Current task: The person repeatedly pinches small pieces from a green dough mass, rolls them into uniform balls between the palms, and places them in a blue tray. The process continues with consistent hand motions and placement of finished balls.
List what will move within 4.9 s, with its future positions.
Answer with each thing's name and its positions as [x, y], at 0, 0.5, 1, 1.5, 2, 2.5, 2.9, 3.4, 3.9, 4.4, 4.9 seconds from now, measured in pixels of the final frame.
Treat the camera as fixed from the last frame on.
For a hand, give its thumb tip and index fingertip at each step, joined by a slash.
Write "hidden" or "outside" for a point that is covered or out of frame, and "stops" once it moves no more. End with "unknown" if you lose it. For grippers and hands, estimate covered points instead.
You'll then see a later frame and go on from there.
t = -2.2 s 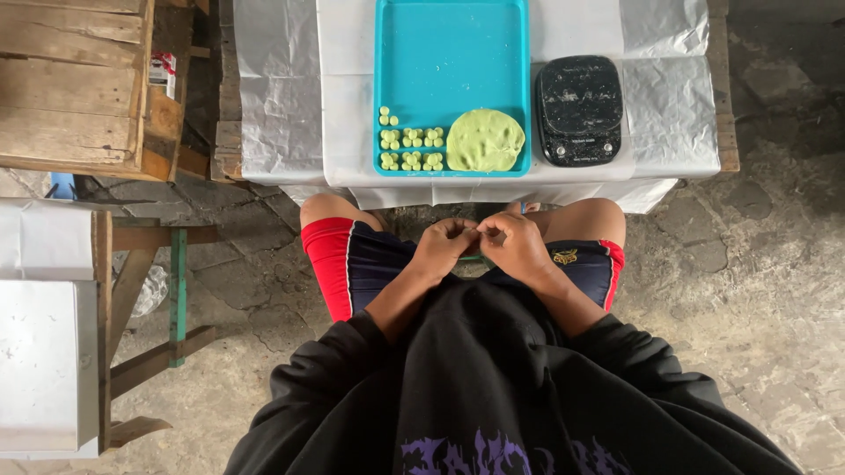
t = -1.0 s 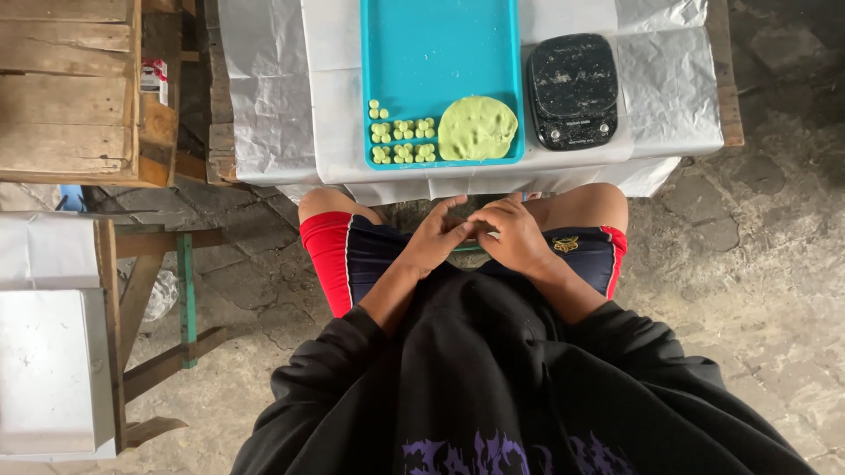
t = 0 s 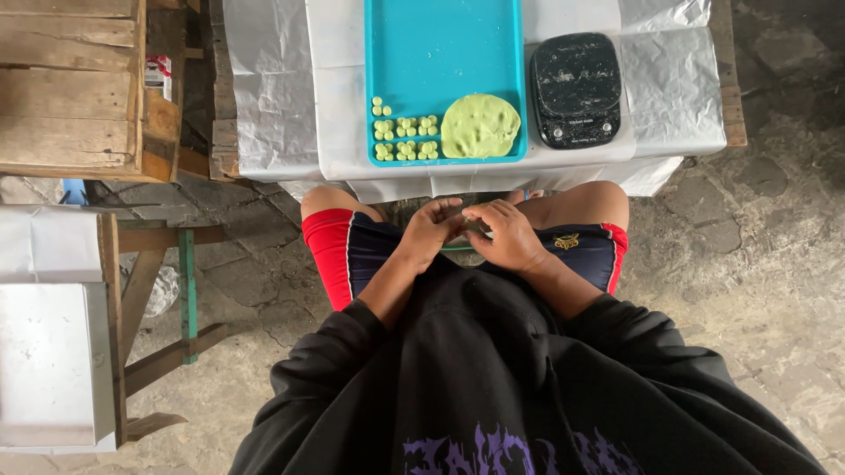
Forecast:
right hand: [469, 230]/[466, 215] [473, 227]/[467, 202] [469, 224]/[466, 211] [476, 220]/[472, 207] [471, 218]/[469, 214] [481, 212]/[476, 208] [475, 216]/[477, 209] [473, 219]/[472, 206] [480, 213]/[480, 206] [481, 213]/[479, 206] [473, 215]/[475, 210]

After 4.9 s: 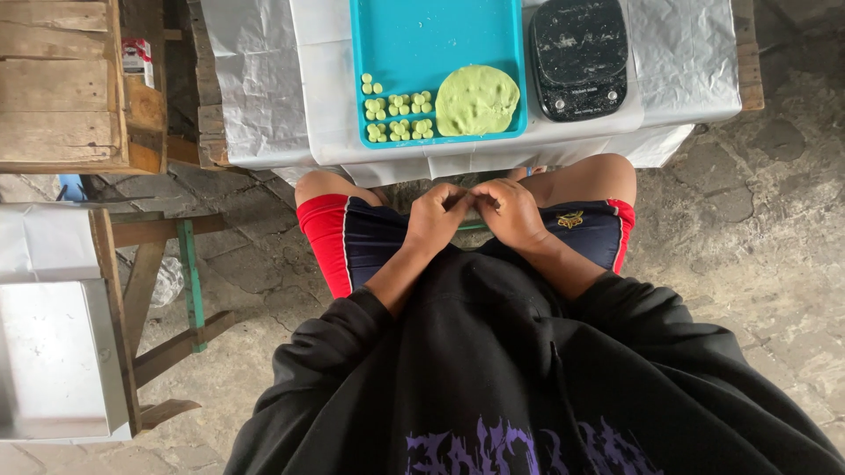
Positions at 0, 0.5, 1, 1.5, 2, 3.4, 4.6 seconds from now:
left hand: [467, 194]/[467, 190] [466, 195]/[471, 189] [463, 197]/[468, 181] [461, 195]/[456, 177] [464, 194]/[467, 182] [462, 194]/[467, 193] [461, 193]/[466, 194]

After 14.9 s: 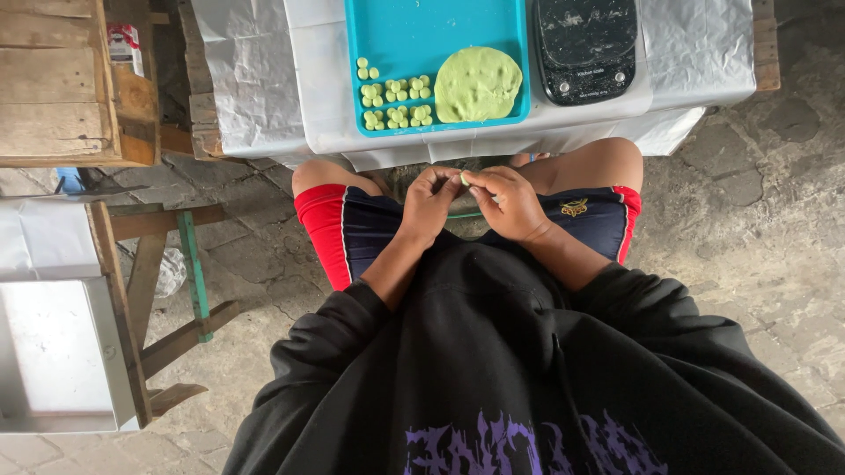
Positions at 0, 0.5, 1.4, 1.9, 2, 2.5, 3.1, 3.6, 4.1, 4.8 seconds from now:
left hand: [458, 175]/[462, 174] [464, 177]/[470, 179] [471, 180]/[473, 180] [443, 190]/[486, 155] [397, 177]/[473, 136] [388, 203]/[457, 132] [390, 189]/[443, 133] [382, 177]/[434, 123] [373, 184]/[429, 127] [394, 211]/[406, 124]
right hand: [470, 186]/[463, 175] [470, 186]/[468, 177] [470, 192]/[472, 176] [439, 292]/[428, 185] [426, 339]/[391, 265] [405, 372]/[386, 275] [395, 284]/[381, 182] [393, 328]/[356, 238] [413, 260]/[421, 132] [401, 306]/[399, 208]

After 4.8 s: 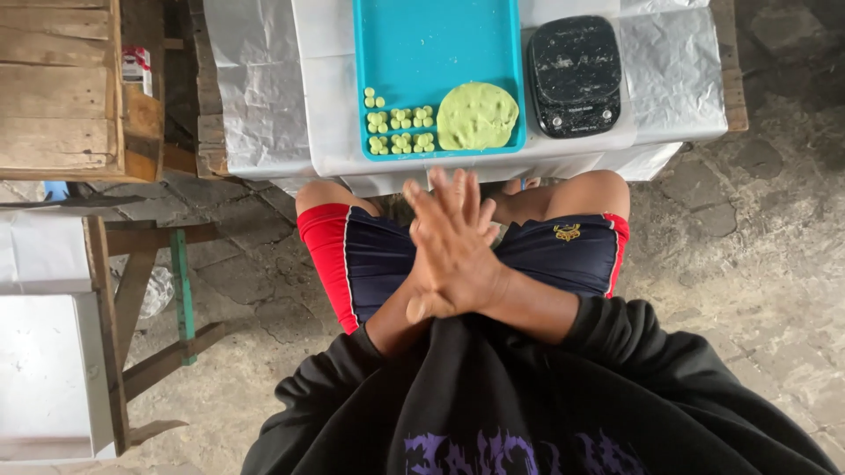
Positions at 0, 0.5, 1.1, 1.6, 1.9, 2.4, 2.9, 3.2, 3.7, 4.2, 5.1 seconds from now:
small green dough ball: hidden hidden hidden hidden hidden hidden hidden hidden hidden [411, 183] [394, 95]
left hand: [408, 231]/[418, 151] [390, 199]/[458, 149] [399, 199]/[436, 158] [409, 183]/[465, 155] [398, 201]/[429, 152] [374, 195]/[419, 148] [417, 205]/[455, 127] [385, 181]/[448, 136] [369, 221]/[369, 143] [367, 146]/[438, 124] [444, 146]/[484, 172]
right hand: [412, 322]/[417, 227] [417, 262]/[445, 163] [406, 308]/[415, 208] [430, 265]/[440, 161] [415, 311]/[415, 196] [416, 273]/[421, 176] [407, 307]/[395, 211] [415, 262]/[422, 166] [376, 214]/[383, 125] [410, 192]/[401, 170] [389, 99]/[398, 90]

